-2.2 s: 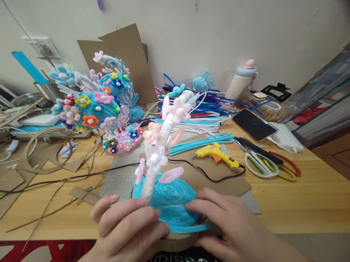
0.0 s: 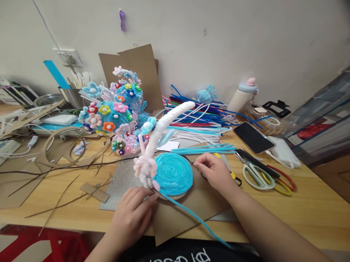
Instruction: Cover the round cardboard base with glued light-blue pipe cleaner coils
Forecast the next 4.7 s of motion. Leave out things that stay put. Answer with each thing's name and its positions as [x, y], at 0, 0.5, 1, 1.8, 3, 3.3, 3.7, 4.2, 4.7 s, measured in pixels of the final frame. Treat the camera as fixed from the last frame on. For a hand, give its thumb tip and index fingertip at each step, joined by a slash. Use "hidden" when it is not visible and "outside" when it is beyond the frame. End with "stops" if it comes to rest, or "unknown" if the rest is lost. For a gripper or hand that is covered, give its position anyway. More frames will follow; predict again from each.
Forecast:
yellow hot glue gun: [219, 158] [219, 158] [219, 158] [219, 158] [219, 158] [219, 158] [214, 161] [249, 159] [234, 161]
light-blue pipe cleaner strand: [194, 217] [193, 214] [190, 216] [168, 199] [184, 213] [186, 214] [186, 213] [185, 215] [186, 216]
left hand: [148, 204]/[159, 197] [150, 202]/[162, 194] [157, 205]/[165, 193] [158, 206]/[166, 194] [150, 193]/[150, 181] [150, 192]/[150, 180] stops
right hand: [193, 161]/[197, 166] [221, 145]/[223, 147] unknown

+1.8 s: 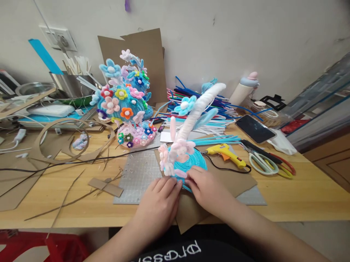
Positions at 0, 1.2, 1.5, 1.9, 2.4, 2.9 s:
yellow hot glue gun: [225, 153] [225, 153] [225, 153] [223, 150] [263, 143] [250, 146]
light-blue pipe cleaner strand: [187, 187] [204, 200] [206, 200] stops
left hand: [178, 195]/[184, 183] [167, 183]/[165, 171] [166, 182]/[164, 170] stops
right hand: [189, 179]/[187, 187] [294, 236]/[264, 209] [272, 185]/[271, 191] [228, 154]/[227, 151] [248, 153]/[247, 155] [238, 153]/[234, 153]

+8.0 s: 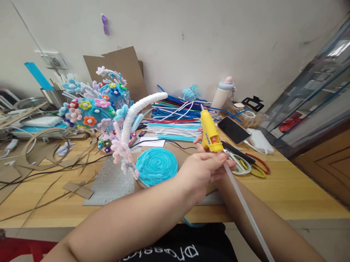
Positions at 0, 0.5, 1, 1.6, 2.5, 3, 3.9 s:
yellow hot glue gun: hidden [211, 131] [198, 149] [177, 179] [163, 193] [164, 194] [179, 195]
long translucent glue stick: [247, 211] [227, 197] [222, 187] [216, 174] [181, 201] [181, 203] [202, 206]
light-blue pipe cleaner strand: [187, 221] [187, 221] [187, 221] [169, 205] [162, 203] [160, 202] [163, 202]
left hand: [227, 153]/[228, 158] [229, 162]/[233, 169] [239, 190]/[237, 182] [142, 193]/[148, 185] [139, 192]/[147, 185] stops

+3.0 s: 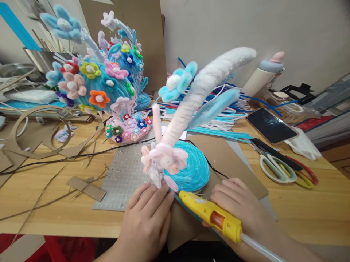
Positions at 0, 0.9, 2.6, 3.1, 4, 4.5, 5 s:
yellow hot glue gun: [212, 215] [234, 217] hidden [233, 148] stops
long translucent glue stick: [265, 250] [300, 258] hidden [265, 144] stops
light-blue pipe cleaner strand: [197, 218] [201, 217] [203, 217] [204, 216] [192, 195] [193, 194] [205, 197]
left hand: [168, 203]/[177, 193] [169, 202]/[178, 192] [170, 202]/[178, 193] [171, 202]/[178, 192] [173, 206]/[179, 194] [173, 210]/[183, 198] [175, 210]/[184, 196]
right hand: [207, 209]/[217, 218] [229, 212]/[242, 223] unknown

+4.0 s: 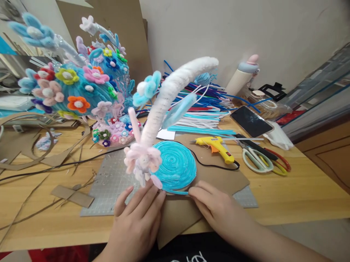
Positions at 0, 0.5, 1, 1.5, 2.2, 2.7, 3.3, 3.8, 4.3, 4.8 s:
light-blue pipe cleaner strand: [180, 193] [181, 192] [192, 193] [205, 182] [209, 172] stops
left hand: [161, 205]/[167, 193] [162, 209]/[172, 196] [164, 209]/[173, 194] [165, 208]/[173, 194] [166, 208]/[173, 194] [166, 217]/[176, 203] [158, 207]/[163, 200] [157, 205]/[159, 201] [154, 200]/[159, 199] [167, 206]/[175, 192]
right hand: [195, 196]/[188, 202] [195, 192]/[185, 197] [202, 196]/[202, 199] [204, 180]/[209, 187] [198, 172]/[199, 174] [197, 173]/[189, 154] stops

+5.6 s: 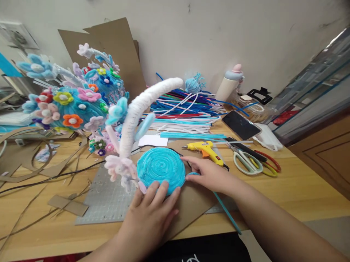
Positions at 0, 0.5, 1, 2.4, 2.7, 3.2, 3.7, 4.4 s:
round cardboard base with blue coil and flower stem: [161, 172] [160, 172] [163, 176] [164, 191] [161, 190] [161, 193] [159, 193] [159, 196]
light-blue pipe cleaner strand: [200, 175] [211, 190] [211, 188] [192, 203] [188, 200] [184, 208] [181, 210] [181, 213]
left hand: [176, 207]/[179, 190] [136, 193]/[128, 177] [140, 184]/[142, 176] [133, 173]/[139, 170] [117, 187]/[117, 168] [140, 213]/[152, 206] [139, 218]/[156, 213] [129, 213]/[139, 209]
right hand: [186, 177]/[179, 159] [187, 178]/[175, 160] [186, 185]/[177, 168] [198, 202]/[198, 207] [194, 197]/[196, 203] [191, 204]/[192, 209] [187, 208]/[188, 212] [188, 211]/[189, 216]

